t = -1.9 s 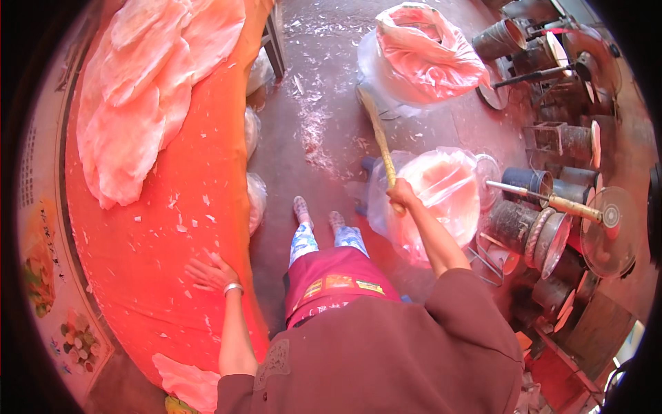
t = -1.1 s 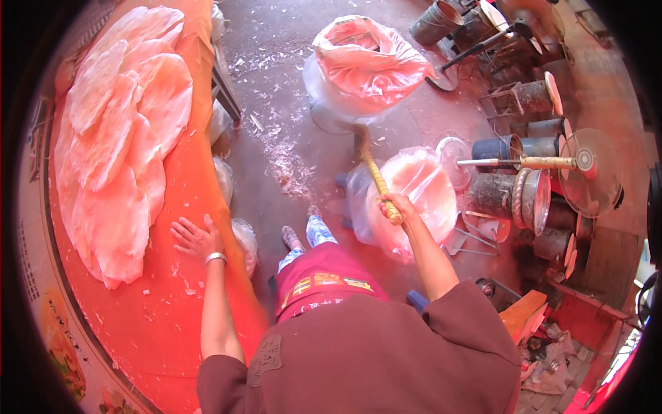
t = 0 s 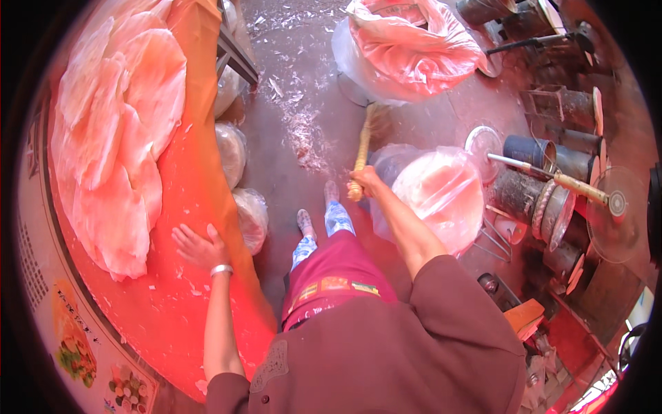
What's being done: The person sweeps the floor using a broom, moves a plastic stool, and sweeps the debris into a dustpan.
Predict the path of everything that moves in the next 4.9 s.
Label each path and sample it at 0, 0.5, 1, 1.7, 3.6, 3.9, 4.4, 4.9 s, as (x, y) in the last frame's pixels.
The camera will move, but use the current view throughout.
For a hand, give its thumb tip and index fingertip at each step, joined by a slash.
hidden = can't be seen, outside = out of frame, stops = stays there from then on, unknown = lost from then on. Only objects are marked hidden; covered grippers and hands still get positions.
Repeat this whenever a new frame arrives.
straw broom with yellow handle: (363, 148) (341, 203) (328, 213) (328, 201) outside outside outside outside
left hand: (209, 225)/(181, 224) (211, 220)/(181, 221) (212, 218)/(182, 218) (211, 220)/(182, 221) (191, 37)/(160, 49) (188, 35)/(156, 39) (186, 37)/(154, 43) unknown
right hand: (348, 175)/(352, 174) (353, 248)/(355, 246) (313, 238)/(315, 237) (309, 228)/(310, 229) outside outside outside outside

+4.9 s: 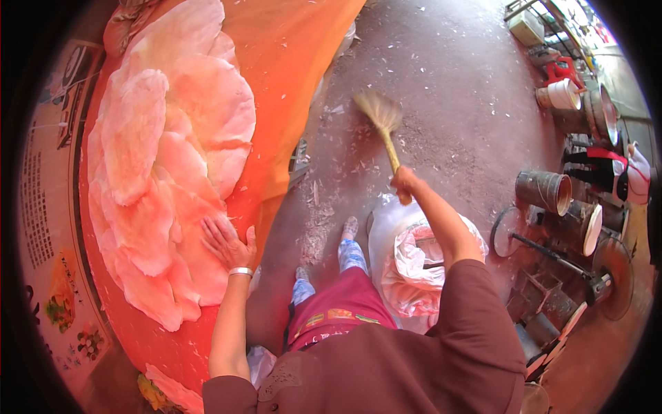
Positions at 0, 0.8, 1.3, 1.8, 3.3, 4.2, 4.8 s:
straw broom with yellow handle: (389, 144) (367, 139) (396, 157) (386, 184) (403, 184) (373, 207) (349, 154)
right hand: (393, 184)/(398, 184) (380, 170)/(384, 168) (442, 198)/(441, 193) (423, 219)/(423, 215) (441, 226)/(439, 219) (419, 247)/(415, 236) (369, 199)/(371, 188)

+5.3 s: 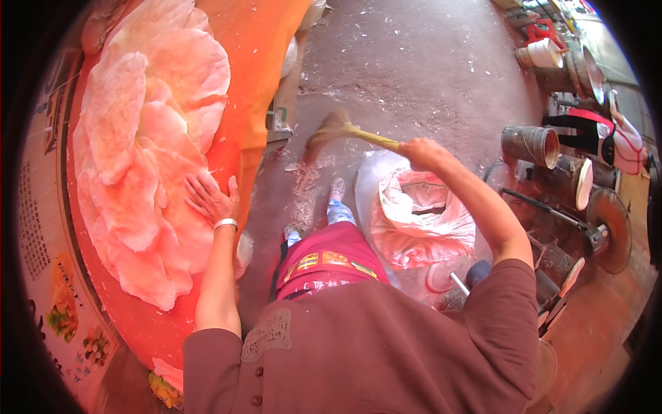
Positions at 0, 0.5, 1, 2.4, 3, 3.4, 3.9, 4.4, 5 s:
straw broom with yellow handle: (369, 138) (392, 141) (329, 184) (309, 245) (305, 252) (325, 251) (296, 283) (268, 303) (288, 306)
left hand: (231, 177)/(197, 172) (233, 176)/(198, 170) (235, 175)/(200, 168) (215, 265)/(188, 256) (215, 263)/(189, 254) (214, 263)/(188, 254) (215, 260)/(188, 249) (216, 302)/(197, 293) (215, 303)/(197, 295)
right hand: (409, 159)/(407, 158) (374, 170)/(376, 172) (315, 218)/(317, 217) (339, 283)/(339, 269) (332, 285)/(331, 273) (343, 294)/(344, 278) (312, 318)/(316, 308) (282, 329)/(283, 328) (302, 334)/(307, 330)

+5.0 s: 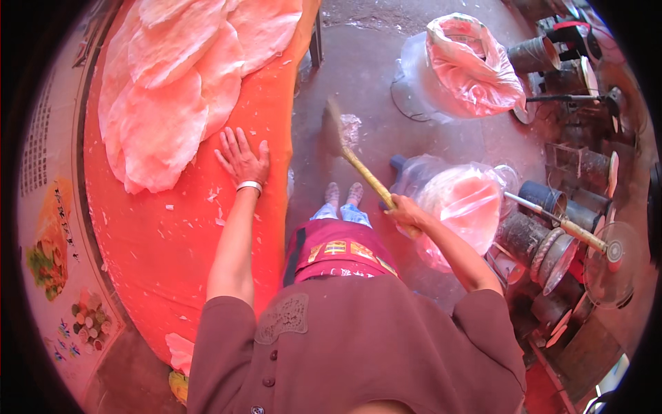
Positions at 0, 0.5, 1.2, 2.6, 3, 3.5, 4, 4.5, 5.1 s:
straw broom with yellow handle: (361, 169) (362, 155) (351, 184) (426, 336) (452, 341) (479, 347) (468, 329) (465, 323) (482, 331)
left hand: (264, 144)/(238, 129) (263, 143)/(238, 128) (257, 140)/(237, 125) (355, 235)/(340, 230) (466, 255)/(454, 253) (477, 293)/(477, 281) (495, 294)/(496, 283) (499, 290)/(502, 287) (500, 297)/(496, 292)
right hand: (386, 211)/(391, 206) (412, 179)/(411, 176) (375, 229)/(373, 223) (400, 353)/(398, 352) (432, 353)/(429, 351) (455, 360)/(452, 360) (454, 340)/(452, 340) (454, 339)/(453, 338) (470, 356)/(471, 354)

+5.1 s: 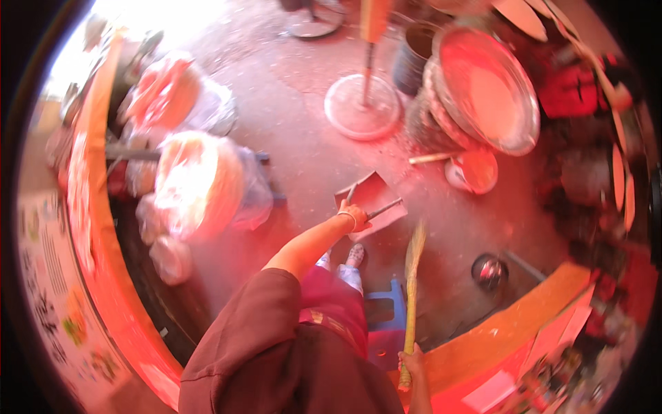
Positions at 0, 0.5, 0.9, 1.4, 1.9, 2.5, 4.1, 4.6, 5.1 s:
straw broom with yellow handle: (412, 298) (348, 287) (239, 313) (133, 260) (131, 205) (138, 191) (149, 219) (151, 226) (148, 251)
metal dustpan with handle: (370, 205) (291, 236) (239, 272) (212, 283) (198, 252) (200, 237) (194, 245) (195, 247) (201, 244)
left hand: (370, 227)/(362, 223) (264, 265)/(263, 270) (201, 295)/(207, 299) (172, 298)/(180, 304) (158, 272)/(166, 279) (161, 243)/(169, 250) (154, 244)/(163, 252) (155, 247)/(165, 255) (163, 251)/(173, 260)
right hand: (400, 353)/(406, 347) (391, 343)/(391, 326) (271, 346)/(272, 331) (148, 274)/(147, 264) (139, 201)/(140, 198) (138, 180)/(140, 179) (149, 223)/(151, 217) (149, 241)/(152, 227) (142, 262)/(150, 249)

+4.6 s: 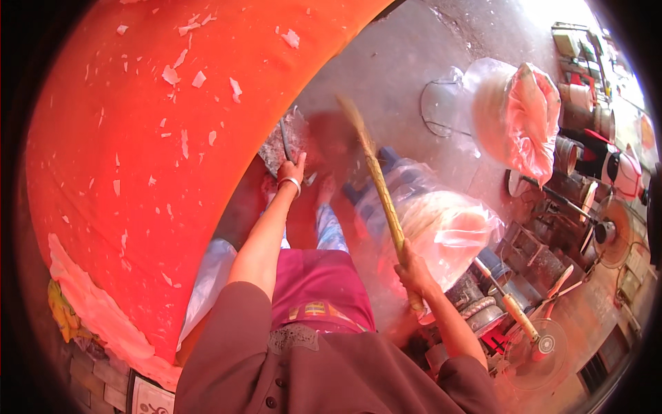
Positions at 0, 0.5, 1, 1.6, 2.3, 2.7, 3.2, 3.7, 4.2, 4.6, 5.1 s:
straw broom with yellow handle: (382, 190) (336, 208) (381, 214) (343, 249) (336, 243) (302, 251) (345, 214) (306, 256) (311, 224) (280, 266) (287, 250)
metal dustpan with handle: (287, 145) (291, 147) (285, 163) (255, 192) (259, 189) (260, 184) (258, 185) (254, 194) (242, 209) (241, 217) (249, 207)
left hand: (306, 152)/(292, 166) (297, 160)/(283, 171) (279, 170)/(266, 179) (252, 197)/(243, 203) (261, 198)/(250, 204) (267, 195)/(257, 202) (270, 191)/(259, 199) (254, 198)/(246, 206) (235, 210)/(231, 221) (223, 216)/(220, 223) (232, 206)/(233, 220)
right hand: (396, 266)/(405, 240) (372, 289)/(376, 259) (373, 275)/(383, 257) (333, 301)/(346, 284) (338, 309)/(353, 288) (328, 311)/(335, 290) (351, 278)/(360, 254) (344, 319)/(348, 292) (323, 278)/(332, 255) (318, 320)/(315, 299) (316, 302)/(318, 282)

